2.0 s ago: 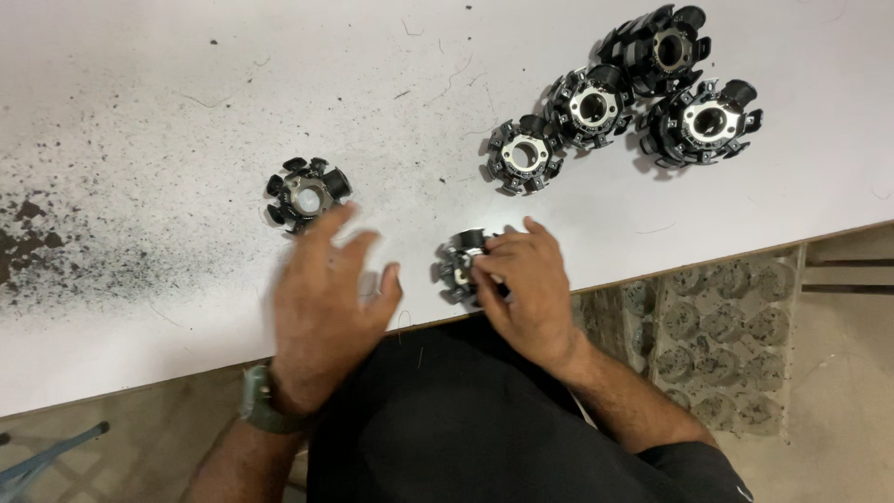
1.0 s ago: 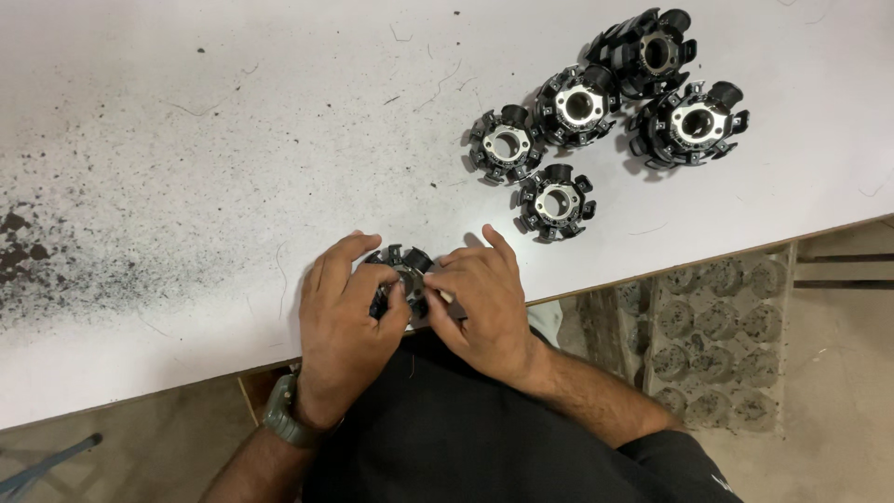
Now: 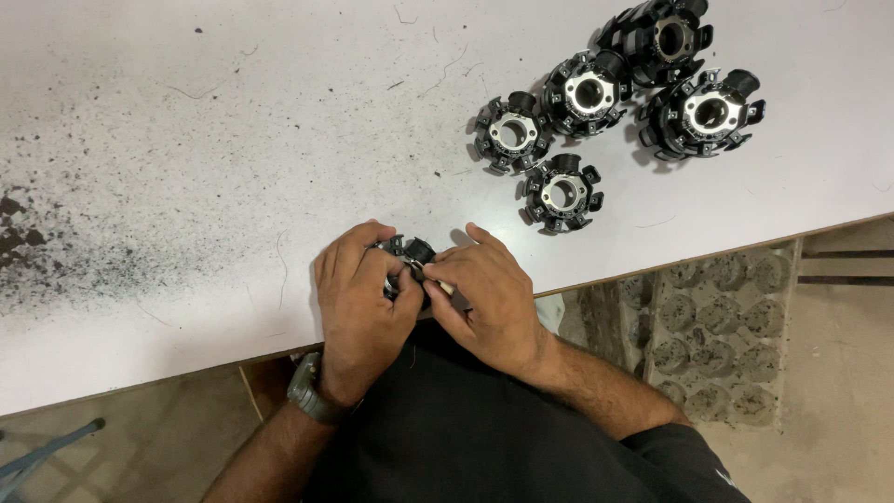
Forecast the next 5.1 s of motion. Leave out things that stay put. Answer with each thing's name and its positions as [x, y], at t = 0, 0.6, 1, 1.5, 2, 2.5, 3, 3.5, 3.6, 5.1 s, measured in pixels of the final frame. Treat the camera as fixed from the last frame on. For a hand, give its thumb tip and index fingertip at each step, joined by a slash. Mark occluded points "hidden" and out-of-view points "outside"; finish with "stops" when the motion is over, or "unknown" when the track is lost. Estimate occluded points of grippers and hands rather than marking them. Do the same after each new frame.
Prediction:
small blade with taped handle: [447, 288] [459, 284] [456, 277] [453, 285] hidden hidden hidden [640, 226] [655, 223] [722, 109]
black stator with metal hub: [402, 272] [404, 275] [407, 275] [412, 280] [414, 280] [416, 278] [421, 277] [505, 246] [507, 253] [688, 53]
stack of black stators: [587, 95] [587, 95] [587, 95] [587, 95] [587, 95] [587, 95] [587, 95] [587, 95] [587, 95] outside
left hand: [405, 271]/[398, 270] [398, 277]/[379, 262] [390, 267]/[382, 245] [399, 268]/[396, 251] [397, 271]/[394, 255] [396, 282]/[393, 274] [404, 284]/[401, 278] [534, 288]/[514, 190] [541, 290]/[529, 195] [673, 122]/outside
right hand: [428, 285]/[429, 270] [437, 280]/[438, 267] [438, 275]/[439, 262] [433, 284]/[435, 271] [431, 285]/[434, 274] [425, 281]/[432, 273] [429, 281]/[432, 275] [633, 241]/[656, 238] [655, 239]/[680, 234] [726, 125]/[742, 116]

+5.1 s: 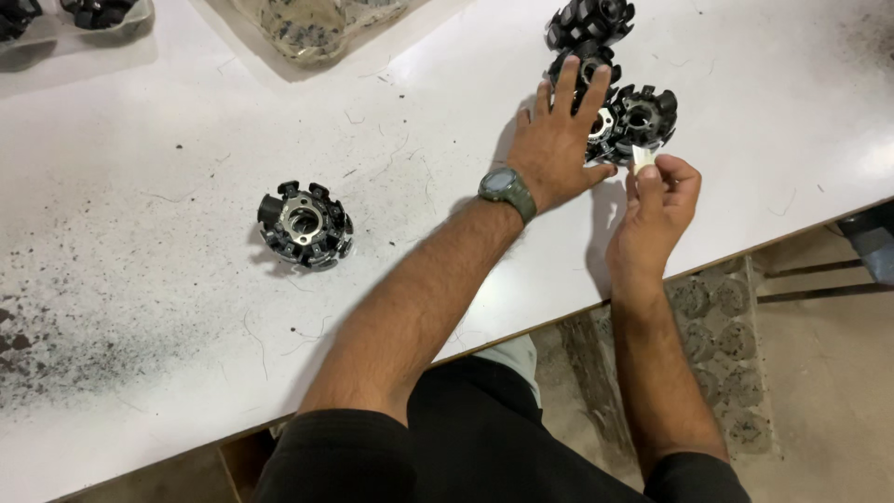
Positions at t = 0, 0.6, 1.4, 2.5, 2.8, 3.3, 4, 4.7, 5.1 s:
small blade with taped handle: [644, 159] [463, 273] [476, 263] [433, 310] [430, 314] [426, 330] [422, 335] [422, 338] [436, 331]
black stator with metal hub: [592, 123] [597, 96] stops
stack of black stators: [587, 70] [605, 45] stops
black stator with metal hub: [302, 221] [302, 221] [320, 243] [385, 318] [382, 325] [382, 325] [388, 332] stops
left hand: [606, 174]/[599, 75] [294, 414]/[278, 345] [365, 273]/[318, 197] [400, 331]/[383, 320] [342, 359]/[328, 346] [390, 329]/[382, 315] [397, 334]/[392, 323] [396, 329]/[389, 323] [392, 330]/[372, 308]
right hand: [650, 172]/[662, 163] [470, 285]/[463, 264] [484, 272]/[484, 257] [428, 316]/[431, 301] [420, 317]/[421, 304] [415, 334]/[417, 319] [411, 335]/[412, 321] [412, 338]/[410, 324] [423, 329]/[424, 316]

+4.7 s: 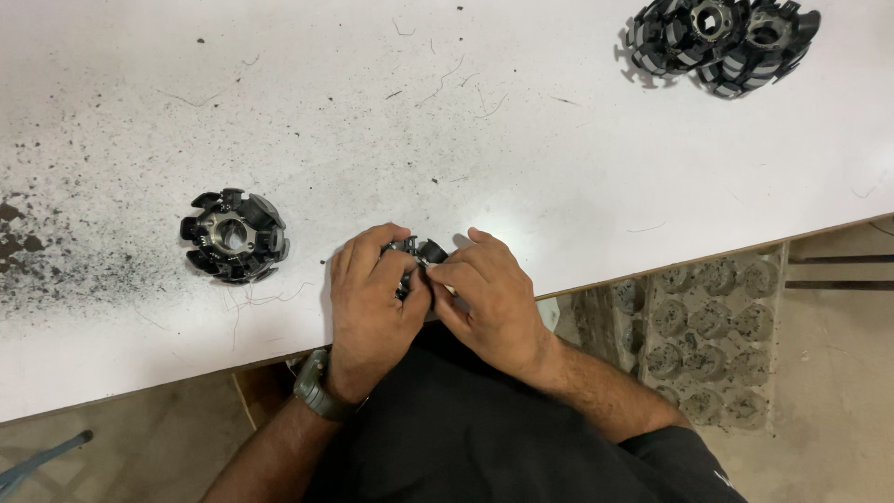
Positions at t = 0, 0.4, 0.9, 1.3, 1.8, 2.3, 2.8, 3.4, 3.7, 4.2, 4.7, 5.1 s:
small blade with taped handle: [446, 286] [460, 281] [460, 277] [456, 277] [447, 286] hidden hidden [483, 242] [460, 269] [454, 263] [449, 289] [446, 287]
black stator with metal hub: [411, 274] [412, 275] [412, 278] [415, 278] [417, 280] [420, 283] [430, 279] [527, 169] stops
black stator with metal hub: [230, 235] [230, 235] [230, 235] [230, 235] [230, 235] [230, 235] [230, 235] [392, 271] [409, 275] stops
left hand: [418, 274]/[412, 268] [414, 275]/[396, 249] [403, 268]/[399, 243] [404, 274]/[404, 257] [399, 279]/[394, 273] [403, 284]/[396, 283] [400, 290]/[389, 280] [431, 290]/[379, 218] [429, 296]/[408, 272] [394, 301]/[382, 275] [405, 277]/[401, 263] [414, 278]/[409, 269]
right hand: [434, 285]/[434, 271] [446, 278]/[450, 264] [444, 275]/[448, 263] [439, 275]/[441, 264] [430, 286]/[433, 272] [427, 287]/[432, 277] [441, 279]/[445, 270] [487, 247]/[495, 233] [445, 272]/[450, 259] [443, 268]/[447, 254] [434, 288]/[438, 273] [431, 285]/[434, 271]

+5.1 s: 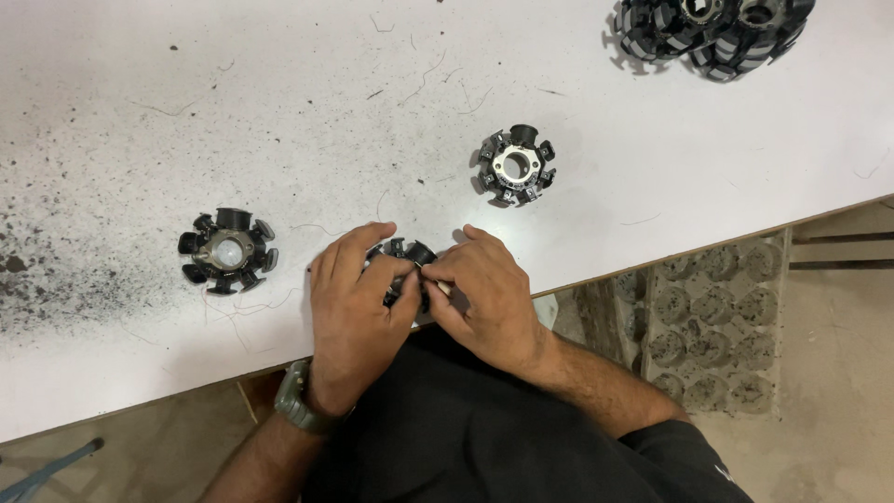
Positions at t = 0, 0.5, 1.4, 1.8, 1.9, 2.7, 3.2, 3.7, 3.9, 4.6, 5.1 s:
small blade with taped handle: [441, 286] [443, 287] [466, 273] [458, 265] [455, 266] [452, 281] [448, 287] [450, 282] [450, 281] [452, 274] [438, 290]
black stator with metal hub: [401, 277] [405, 275] [410, 274] [406, 270] [405, 273] [413, 279] [415, 282] [424, 279] [479, 239] [504, 197] [504, 197]
black stator with metal hub: [228, 251] [228, 251] [228, 251] [228, 251] [228, 251] [228, 251] [228, 251] [228, 251] [235, 247] [390, 280] [392, 282]
left hand: [409, 278]/[404, 269] [409, 277]/[402, 275] [396, 278]/[379, 264] [407, 267]/[394, 254] [403, 268]/[390, 249] [399, 267]/[398, 248] [395, 277]/[391, 269] [408, 286]/[402, 275] [336, 263]/[265, 213] [413, 297]/[393, 254] [398, 279]/[394, 265]
right hand: [426, 285]/[428, 271] [429, 287]/[431, 274] [451, 269]/[456, 260] [442, 263]/[445, 253] [440, 265]/[445, 254] [434, 278]/[437, 269] [432, 285]/[433, 273] [436, 277]/[439, 268] [485, 233]/[490, 224] [451, 281]/[456, 270] [425, 290]/[424, 274]

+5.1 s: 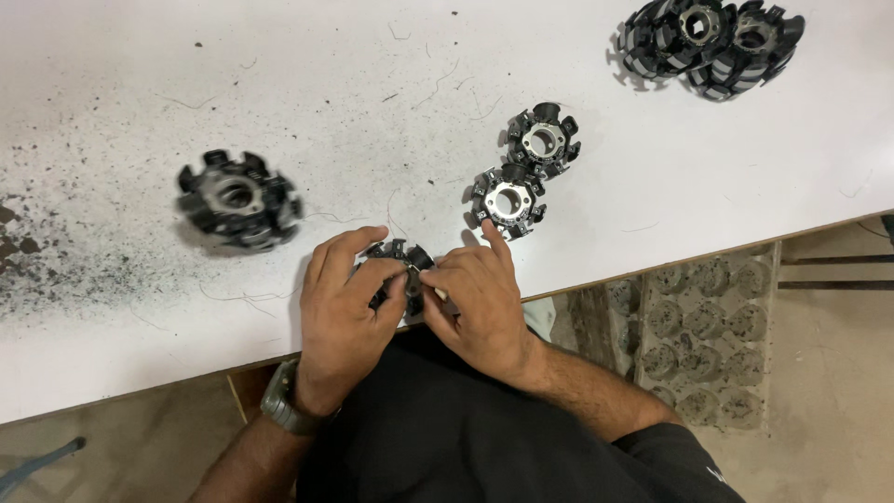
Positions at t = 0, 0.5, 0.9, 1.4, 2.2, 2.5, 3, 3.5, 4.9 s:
small blade with taped handle: [439, 292] [439, 289] [443, 287] [448, 284] [444, 286] [435, 290] [478, 278] [521, 266] [582, 220]
black stator with metal hub: [397, 279] [398, 279] [401, 278] [399, 280] [404, 285] [406, 286] [407, 286] [436, 288] outside
left hand: [400, 280]/[396, 266] [404, 280]/[396, 277] [404, 281]/[398, 277] [401, 276]/[385, 255] [392, 275]/[389, 258] [388, 279]/[384, 266] [386, 286]/[383, 278] [469, 321]/[439, 234] [423, 318]/[401, 252]
right hand: [426, 292]/[426, 275] [426, 290]/[427, 275] [427, 289]/[425, 279] [433, 280]/[436, 268] [428, 285]/[430, 273] [420, 291]/[421, 277] [418, 294]/[419, 280] [520, 274]/[534, 267] [588, 232]/[606, 221]

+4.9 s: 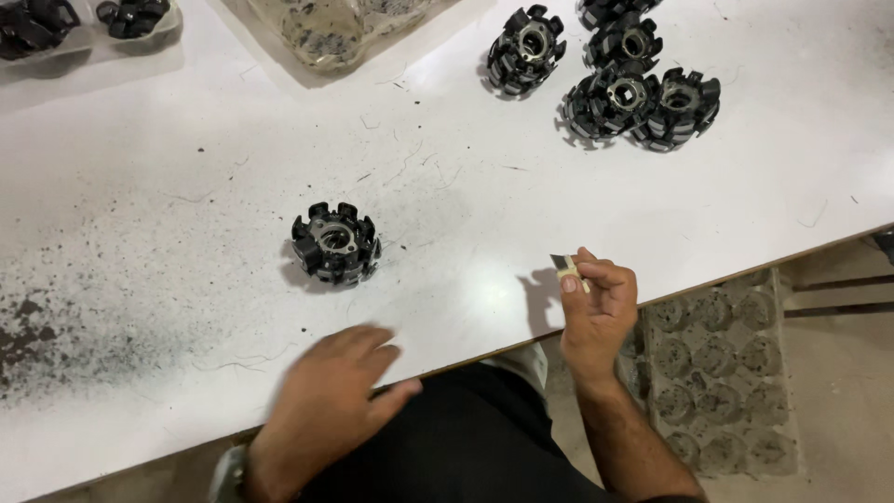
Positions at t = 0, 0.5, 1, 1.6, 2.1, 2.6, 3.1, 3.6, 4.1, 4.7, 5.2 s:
small blade with taped handle: [564, 267] [450, 278] [418, 266] [457, 304] [445, 323] [440, 337] [440, 334] [439, 338] [450, 327] [445, 325] [443, 323]
black stator with metal hub: [335, 239] [335, 239] [309, 321] [396, 325] stops
stack of black stators: [337, 251] [337, 251] [310, 330] [242, 340] stops
left hand: [418, 374]/[394, 311] [346, 290]/[299, 240] [340, 353]/[282, 253] [436, 340]/[391, 277] [406, 327]/[399, 314] [404, 332]/[400, 322] [410, 331]/[402, 330] [406, 329]/[399, 321] [395, 320]/[388, 304] [395, 325]/[387, 299] [393, 336]/[394, 314]
right hand: [572, 278]/[588, 266] [461, 284]/[462, 269] [430, 270]/[432, 257] [458, 312]/[466, 293] [436, 326]/[439, 312] [428, 336]/[428, 320] [427, 336]/[429, 322] [431, 339]/[429, 326] [435, 325]/[439, 314] [429, 324]/[433, 314] [427, 323]/[429, 312]

